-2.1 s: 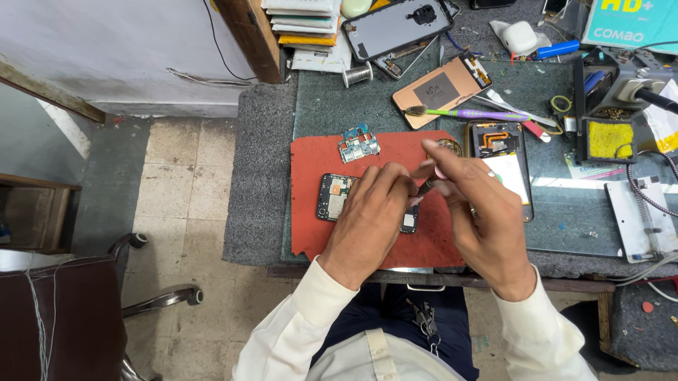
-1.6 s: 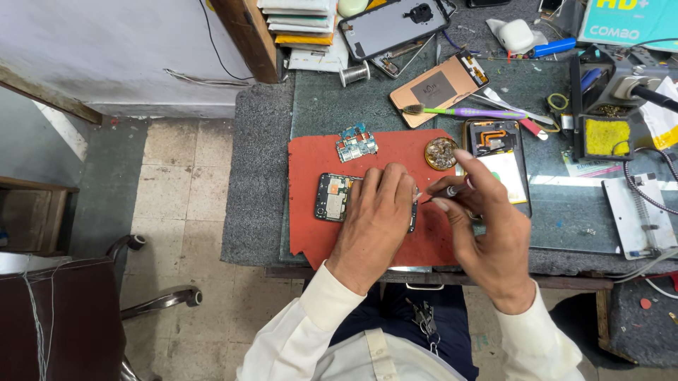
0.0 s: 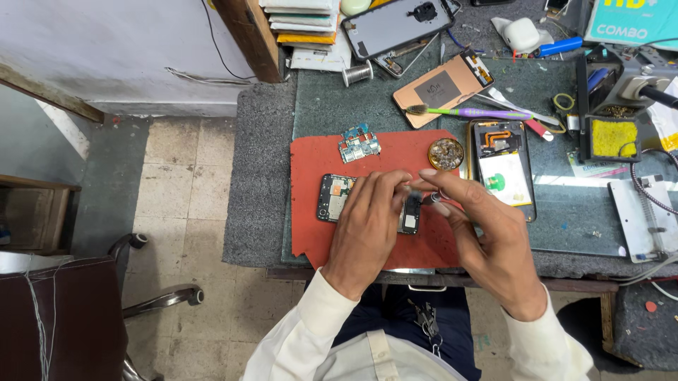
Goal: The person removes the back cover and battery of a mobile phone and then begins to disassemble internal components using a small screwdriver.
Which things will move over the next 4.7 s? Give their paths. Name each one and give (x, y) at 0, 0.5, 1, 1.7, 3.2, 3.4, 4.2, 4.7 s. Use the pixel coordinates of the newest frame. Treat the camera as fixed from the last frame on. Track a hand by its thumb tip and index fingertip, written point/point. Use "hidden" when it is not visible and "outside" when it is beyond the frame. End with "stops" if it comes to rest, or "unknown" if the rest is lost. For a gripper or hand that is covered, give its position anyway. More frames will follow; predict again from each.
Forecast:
small grey screwdriver with pink cap: (433, 197) (431, 195) (430, 200) (435, 194) (446, 198) (457, 191) (421, 186) (413, 185)
left hand: (404, 195)/(405, 180) (407, 211)/(413, 192) (408, 211)/(412, 196) (409, 211)/(411, 195) (406, 213)/(407, 198) (393, 207)/(401, 195) (388, 202)/(391, 191) (385, 204)/(390, 191)
right hand: (444, 215)/(431, 174) (451, 207)/(436, 170) (439, 204)/(431, 169) (434, 209)/(441, 158) (434, 206)/(463, 167) (443, 197)/(480, 157) (415, 195)/(421, 158) (421, 195)/(403, 160)

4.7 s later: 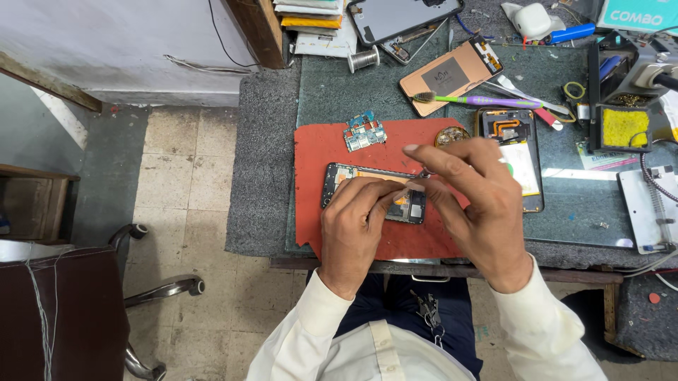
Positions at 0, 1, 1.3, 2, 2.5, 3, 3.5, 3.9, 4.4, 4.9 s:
small grey screwdriver with pink cap: (424, 174) (434, 170) (427, 172) (427, 175) (438, 184) (431, 173) (435, 177) (433, 179) (429, 183) (428, 176)
right hand: (431, 185)/(414, 148) (428, 180)/(431, 148) (431, 185)/(418, 146) (435, 190)/(420, 148) (444, 194)/(436, 154) (447, 188)/(431, 148) (439, 189)/(430, 150) (448, 193)/(429, 148) (441, 189)/(422, 152) (440, 185)/(432, 139)

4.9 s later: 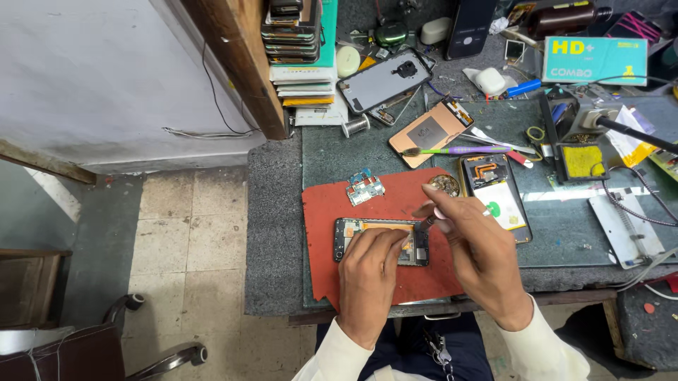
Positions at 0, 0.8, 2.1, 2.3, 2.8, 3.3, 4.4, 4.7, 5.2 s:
small grey screwdriver with pink cap: (430, 220) (447, 215) (507, 53) (499, 49) (487, 46) (495, 44) (489, 42) stops
left hand: (402, 241)/(404, 231) (402, 238)/(403, 231) (401, 245)/(407, 222) (404, 244)/(408, 223) (407, 245)/(412, 224) (405, 227)/(406, 224) stops
right hand: (440, 227)/(430, 189) (443, 226)/(456, 183) (482, 69)/(499, 51) (474, 60)/(495, 41) (471, 45)/(488, 35) (478, 37)/(494, 32) (466, 43)/(486, 33) stops

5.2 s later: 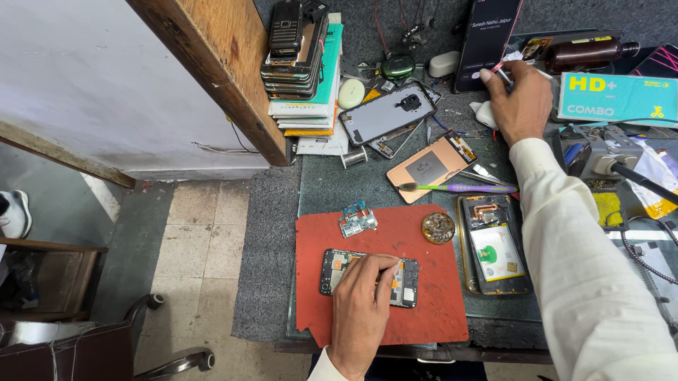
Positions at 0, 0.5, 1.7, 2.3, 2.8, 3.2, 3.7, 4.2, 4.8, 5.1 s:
small grey screwdriver with pink cap: (504, 76) (510, 69) (509, 71) (510, 72) (508, 72) (527, 59) (630, 134) (623, 259) (614, 250) (618, 244)
left hand: (392, 268)/(391, 265) (393, 269)/(392, 266) (395, 269)/(394, 265) (396, 269)/(394, 266) (393, 269)/(393, 266) (393, 268)/(393, 264) (413, 282)/(417, 272) (487, 298)/(509, 288) (487, 298)/(517, 284) (483, 284)/(498, 270)
right hand: (482, 74)/(503, 70) (480, 78)/(505, 80) (476, 77)/(503, 78) (476, 78)/(505, 79) (479, 77)/(504, 79) (523, 62)/(526, 66) (607, 121)/(556, 125) outside/(607, 237) (671, 252)/(600, 233) (655, 245)/(609, 234)

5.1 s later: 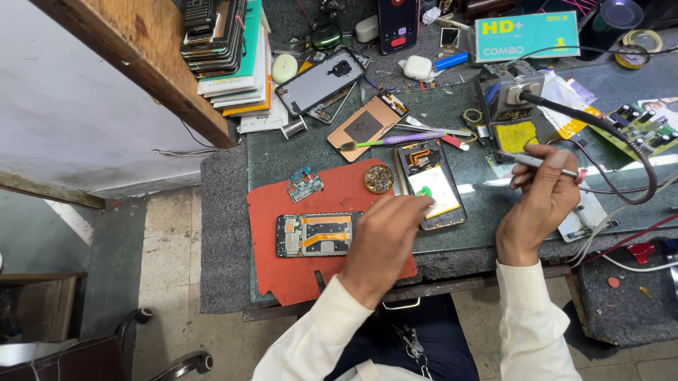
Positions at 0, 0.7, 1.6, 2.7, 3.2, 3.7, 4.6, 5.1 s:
small grey screwdriver with pink cap: (535, 163) (390, 207) (357, 213) (351, 214) (353, 214) (352, 209) (386, 201) (394, 198)
left hand: (419, 218)/(428, 202) (365, 259)/(341, 218) stops
right hand: (562, 156)/(528, 157) (391, 217)/(409, 177) (361, 222)/(349, 189) (361, 219)/(338, 192) (364, 213)/(340, 191) (366, 210)/(342, 178) (378, 213)/(394, 173) (382, 211)/(402, 169)

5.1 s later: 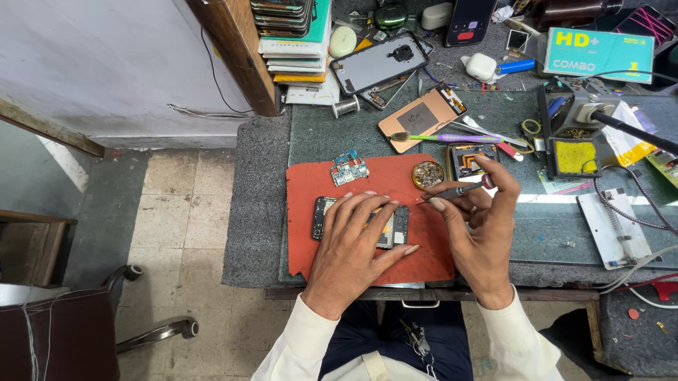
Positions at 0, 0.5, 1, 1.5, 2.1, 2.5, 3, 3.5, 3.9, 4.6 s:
small grey screwdriver with pink cap: (458, 190) (450, 193) (447, 194) (475, 205) (561, 232) (569, 229) (568, 232) (573, 234) (572, 235) (515, 227)
left hand: (413, 251)/(393, 203) (413, 250)/(393, 203) (413, 251)/(393, 203) (402, 232)/(392, 205) (405, 210)/(410, 201) (402, 209)/(407, 201) (423, 202)/(418, 197) (496, 222)/(499, 214) (492, 222)/(500, 214) (397, 247)/(392, 203)
right hand: (439, 202)/(475, 162) (435, 203)/(466, 164) (432, 203)/(460, 167) (453, 210)/(502, 179) (534, 226)/(596, 221) (541, 225)/(605, 219) (543, 224)/(606, 225) (548, 226)/(614, 226) (547, 225)/(612, 227) (496, 229)/(555, 206)

